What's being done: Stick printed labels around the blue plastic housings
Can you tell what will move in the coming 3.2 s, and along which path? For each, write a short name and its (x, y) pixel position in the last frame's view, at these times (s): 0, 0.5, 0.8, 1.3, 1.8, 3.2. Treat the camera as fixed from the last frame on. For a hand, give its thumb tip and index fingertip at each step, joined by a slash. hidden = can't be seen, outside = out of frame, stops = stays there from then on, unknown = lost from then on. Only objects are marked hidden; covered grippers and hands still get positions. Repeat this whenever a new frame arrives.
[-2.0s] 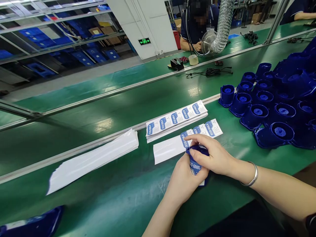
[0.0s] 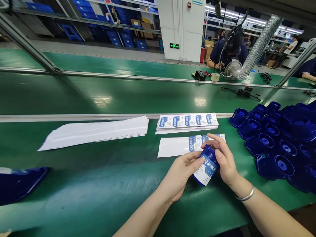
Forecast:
blue plastic housing with label: (206, 166) (205, 164) (207, 161) (208, 161) (205, 161) (202, 153)
left hand: (207, 158)/(209, 154) (215, 172)/(208, 158) (201, 151)/(206, 152) (202, 153)/(208, 153) (210, 169)/(204, 150) (201, 168)/(197, 141)
right hand: (216, 151)/(209, 137) (210, 148)/(209, 133) (218, 146)/(212, 132) (219, 145)/(214, 131) (214, 144)/(214, 129) (216, 142)/(209, 134)

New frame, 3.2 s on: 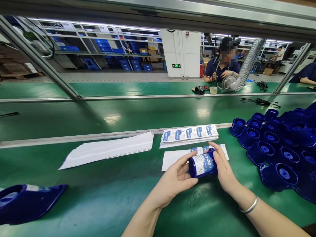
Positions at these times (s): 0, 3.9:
right hand: (215, 152)/(209, 144) (197, 154)/(197, 157)

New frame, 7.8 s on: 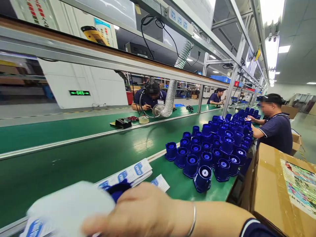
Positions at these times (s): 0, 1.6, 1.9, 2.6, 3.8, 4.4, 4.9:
blue and white printed label: (69, 209) (137, 193) (137, 192) (136, 197) (132, 222) (127, 232) (127, 234)
right hand: outside/(73, 232) (133, 189)/(141, 184) (129, 198)/(140, 183) (130, 200)/(141, 190) (120, 233)/(132, 227) outside/(125, 233) outside/(126, 234)

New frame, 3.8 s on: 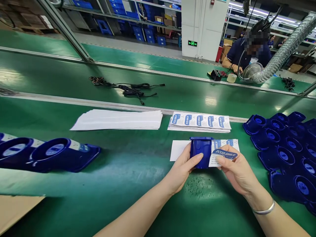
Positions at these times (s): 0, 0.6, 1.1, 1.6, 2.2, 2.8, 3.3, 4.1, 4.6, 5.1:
blue and white printed label: (223, 157) (217, 160) stops
left hand: (203, 153)/(203, 139) (203, 155)/(202, 139) (203, 156)/(201, 138) (203, 156)/(202, 139) (203, 156)/(202, 139) (204, 156)/(202, 139) (210, 162)/(204, 142) (210, 163)/(205, 143) (209, 163)/(205, 143) (209, 159)/(205, 142)
right hand: (217, 158)/(220, 159) (211, 161)/(213, 157) (210, 160)/(214, 159) stops

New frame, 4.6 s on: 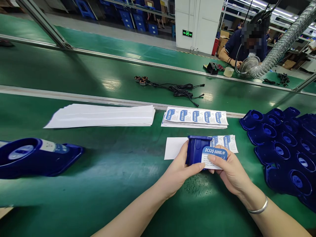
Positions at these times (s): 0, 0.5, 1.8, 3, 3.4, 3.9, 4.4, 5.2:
blue plastic housing: (199, 152) (199, 152) (196, 152) (198, 157) (202, 161) (204, 157) (207, 174) (208, 169)
blue and white printed label: (214, 158) (214, 158) (209, 155) (208, 163) (207, 167) (205, 161) (206, 180) (205, 172)
left hand: (207, 162)/(201, 140) (207, 158)/(202, 139) (201, 154)/(197, 139) (203, 165)/(199, 145) (203, 168)/(203, 153) (199, 154)/(205, 147) (206, 157)/(214, 162) (216, 175)/(214, 164)
right hand: (209, 156)/(211, 157) (208, 158)/(211, 159) (219, 150)/(215, 151) (219, 152)/(228, 167) (216, 154)/(219, 169) (223, 145)/(216, 148) (222, 157)/(204, 149) (216, 156)/(217, 135)

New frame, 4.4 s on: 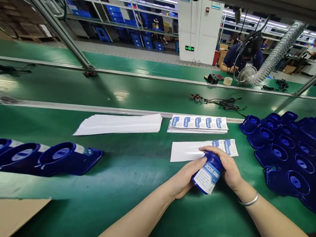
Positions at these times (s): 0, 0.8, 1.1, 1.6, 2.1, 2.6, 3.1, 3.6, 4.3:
blue plastic housing: (208, 172) (209, 168) (209, 168) (210, 169) (210, 169) (213, 165) (213, 167) (211, 165) (215, 164)
blue and white printed label: (207, 177) (206, 171) (207, 172) (208, 172) (207, 171) (211, 168) (212, 170) (210, 168) (213, 167)
left hand: (207, 157)/(215, 162) (217, 174)/(214, 164) (218, 178)/(214, 159) (209, 156)/(215, 159) (217, 173)/(214, 159) (208, 155)/(214, 158) (210, 158)/(214, 157) (217, 173)/(212, 155) (206, 155)/(211, 153)
right hand: (220, 156)/(205, 150) (215, 156)/(216, 138) (215, 155)/(216, 137) (225, 155)/(222, 137) (222, 155)/(224, 136) (227, 150)/(225, 134) (227, 151)/(225, 135) (222, 148)/(224, 133) (227, 147)/(223, 135)

